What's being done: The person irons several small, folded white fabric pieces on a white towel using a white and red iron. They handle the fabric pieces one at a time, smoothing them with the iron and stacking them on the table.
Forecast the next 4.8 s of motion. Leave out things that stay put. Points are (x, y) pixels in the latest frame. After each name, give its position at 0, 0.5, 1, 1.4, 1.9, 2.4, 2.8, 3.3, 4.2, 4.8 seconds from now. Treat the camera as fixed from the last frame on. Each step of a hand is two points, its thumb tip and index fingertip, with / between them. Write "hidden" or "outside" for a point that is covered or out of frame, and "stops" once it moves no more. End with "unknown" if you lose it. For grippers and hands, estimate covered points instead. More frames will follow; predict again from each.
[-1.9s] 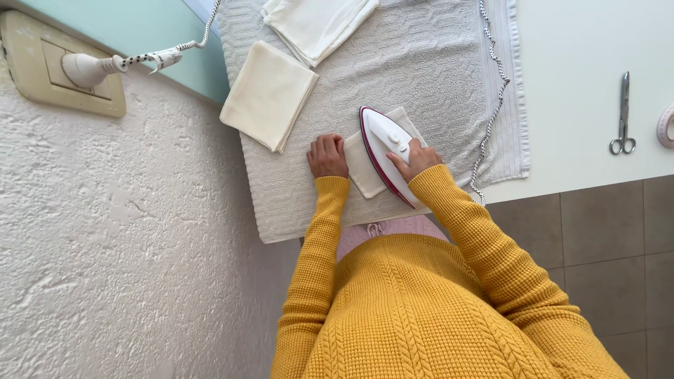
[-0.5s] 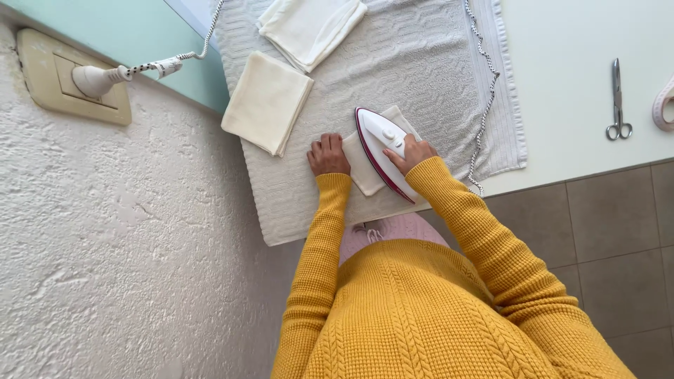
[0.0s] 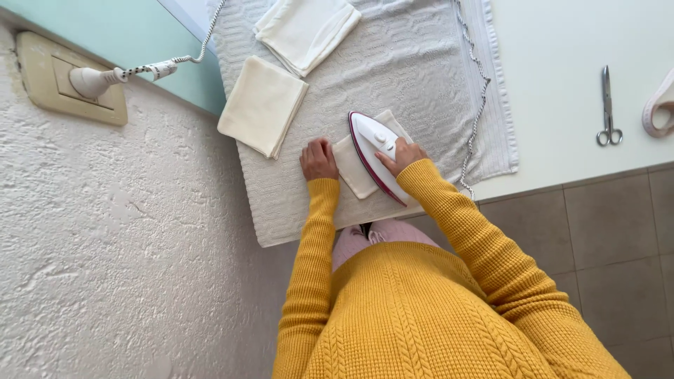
white and red iron: (381, 156) (354, 170) (342, 171) stops
left hand: (328, 144)/(326, 144) (316, 174)/(306, 158) (310, 185)/(303, 162) stops
right hand: (376, 156)/(399, 153) (348, 177)/(371, 164) (337, 174)/(361, 166) stops

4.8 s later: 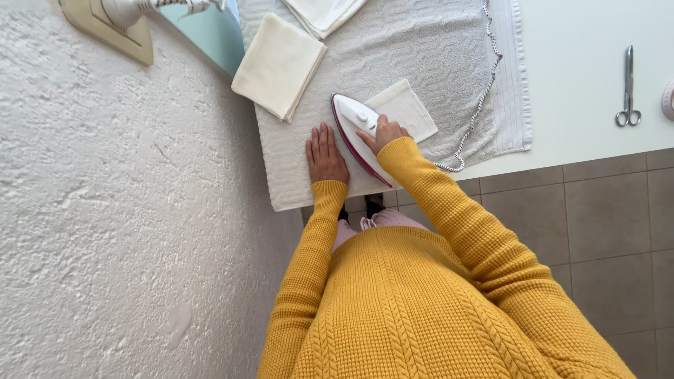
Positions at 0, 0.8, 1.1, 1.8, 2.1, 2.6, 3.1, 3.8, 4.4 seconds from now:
white and red iron: (363, 137) (369, 136) (369, 136) (374, 134) (372, 133) (375, 130) (377, 122) (375, 115) (381, 114)
left hand: (336, 150)/(327, 126) (337, 151)/(328, 126) (336, 150)/(327, 125) (351, 147)/(333, 122) (353, 148)/(335, 122) (353, 146)/(335, 120) (354, 143)/(335, 116) (359, 139)/(342, 114) (362, 133)/(347, 109)
right hand: (358, 136)/(383, 131) (362, 134)/(388, 128) (362, 135)/(388, 129) (367, 133)/(392, 127) (366, 127)/(390, 119) (369, 123)/(393, 117) (371, 117)/(396, 112) (373, 116)/(398, 111) (377, 113)/(400, 110)

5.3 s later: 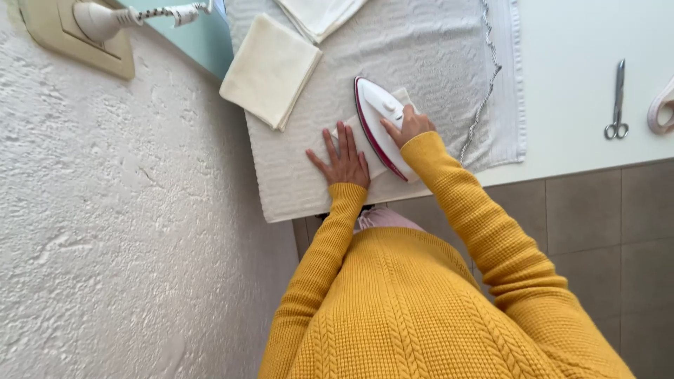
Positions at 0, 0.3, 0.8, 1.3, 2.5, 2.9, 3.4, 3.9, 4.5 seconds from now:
white and red iron: (385, 126) (388, 125) (391, 123) (395, 121) (404, 116) (405, 114) (408, 114) (410, 114) (415, 115)
left hand: (361, 152)/(345, 126) (361, 151)/(345, 125) (361, 151)/(344, 125) (364, 148)/(346, 122) (378, 136)/(359, 109) stops
right hand: (383, 124)/(408, 118) (385, 122)/(410, 116) (388, 120)/(412, 116) (392, 119)/(416, 113) (401, 115)/(423, 109) (402, 111)/(426, 106) (404, 111)/(428, 108) (406, 111)/(429, 106) (410, 108)/(436, 104)

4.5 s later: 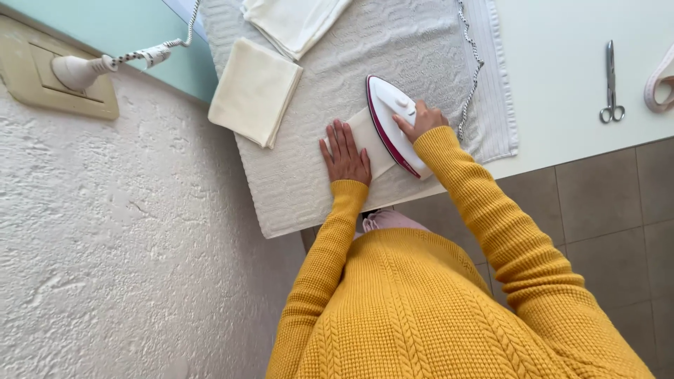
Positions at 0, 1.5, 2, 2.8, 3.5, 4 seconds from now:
white and red iron: (397, 125) (409, 127) (411, 127) (448, 110) stops
small folded white fabric piece: (371, 140) (371, 140) (371, 140) (371, 140) (370, 152) (362, 121)
left hand: (364, 149)/(342, 124) (383, 139)/(363, 113) (382, 137)/(363, 111) (359, 191)/(360, 182) (326, 146)/(323, 145) (327, 113)/(318, 114)
right hand: (394, 118)/(419, 111) (406, 122)/(429, 113) (409, 120)/(433, 114) (413, 144)/(417, 136) (404, 119)/(408, 114) (454, 72)/(470, 47)

